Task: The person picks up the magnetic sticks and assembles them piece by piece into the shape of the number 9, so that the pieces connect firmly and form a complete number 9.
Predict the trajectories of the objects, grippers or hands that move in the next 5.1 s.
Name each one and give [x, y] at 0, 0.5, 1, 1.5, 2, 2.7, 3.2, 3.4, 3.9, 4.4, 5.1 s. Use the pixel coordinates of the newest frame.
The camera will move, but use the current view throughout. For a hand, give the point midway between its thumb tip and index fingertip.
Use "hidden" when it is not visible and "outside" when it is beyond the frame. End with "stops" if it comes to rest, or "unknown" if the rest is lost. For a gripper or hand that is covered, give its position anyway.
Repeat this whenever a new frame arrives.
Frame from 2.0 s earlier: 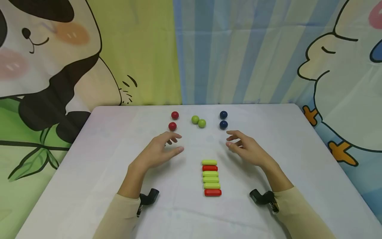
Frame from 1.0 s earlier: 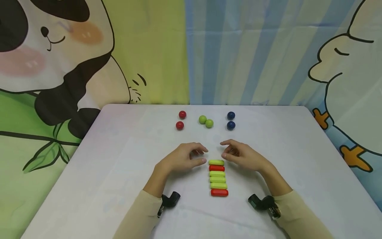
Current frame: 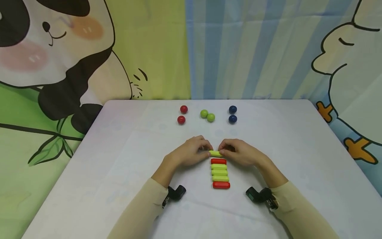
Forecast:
yellow-green magnetic stick: [216, 153] [213, 148] [211, 143] [212, 139] [210, 137] stops
left hand: [209, 153] [206, 149] [205, 144] [205, 140] [207, 138] stops
right hand: [219, 153] [217, 150] [215, 145] [215, 141] [214, 139] [215, 138] [216, 139] [216, 138] [219, 125] [222, 118] [225, 114]

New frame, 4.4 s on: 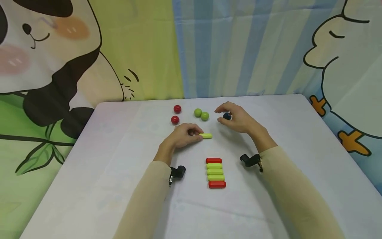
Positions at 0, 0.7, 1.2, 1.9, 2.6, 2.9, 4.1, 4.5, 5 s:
blue magnetic ball: [227, 116] [227, 116] [227, 118] [227, 123] [221, 129] [219, 131] stops
left hand: [201, 137] [200, 136] [200, 136] [200, 136] [201, 135] [200, 134] [194, 132] [183, 124] [178, 122]
right hand: [216, 117] [218, 113] [219, 118] [222, 125] [218, 130] [215, 132] [213, 134] stops

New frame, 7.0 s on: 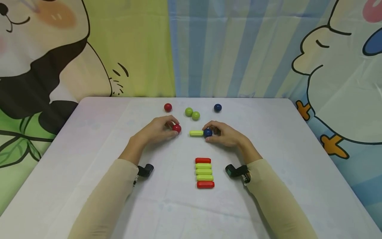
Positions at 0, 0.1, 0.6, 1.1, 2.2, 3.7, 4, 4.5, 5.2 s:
red magnetic ball: [177, 129] [178, 130] [184, 132] stops
red magnetic stick: [203, 161] [203, 161] [203, 161] [203, 161] [203, 161] [203, 161] [203, 161] [201, 158] [196, 155]
left hand: [176, 130] [177, 131] [183, 133] [185, 133] [187, 133] [202, 155] [205, 158] [204, 157] [199, 158]

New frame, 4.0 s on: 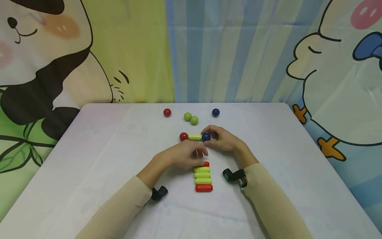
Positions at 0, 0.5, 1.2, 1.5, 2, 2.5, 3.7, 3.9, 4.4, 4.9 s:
red magnetic stick: [202, 164] [200, 161] [195, 158] [191, 155] [183, 149] [179, 144] [183, 146] stops
left hand: [204, 160] [202, 160] [197, 161] [193, 158] [183, 151] [178, 145] [180, 148] [177, 146] [172, 132] [165, 119]

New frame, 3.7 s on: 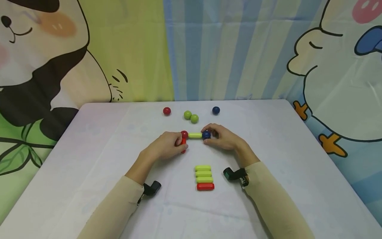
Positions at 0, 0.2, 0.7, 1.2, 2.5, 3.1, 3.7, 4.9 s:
red magnetic ball: [167, 111] [167, 111] [167, 111] [167, 111] [167, 114] [167, 122] [172, 147] [179, 152]
left hand: [180, 147] [178, 145] [172, 131] [165, 118] [168, 114] [169, 123] [174, 148] [179, 154]
right hand: [202, 137] [202, 137] [202, 138] [200, 136] [181, 143] [181, 143] [183, 140] [184, 135]

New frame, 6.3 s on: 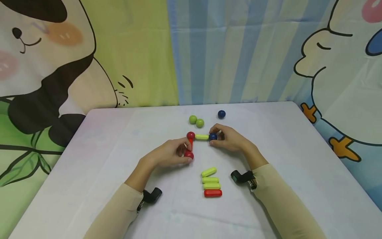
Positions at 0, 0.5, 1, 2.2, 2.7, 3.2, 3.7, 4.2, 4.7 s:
yellow-green magnetic stick: [209, 172] [209, 172] [209, 172] [209, 172] [209, 172] [207, 165] [206, 159] [204, 157] [202, 157]
right hand: [208, 139] [208, 136] [208, 135] [203, 167] [206, 173] [205, 168] [204, 160] [201, 159] [200, 159]

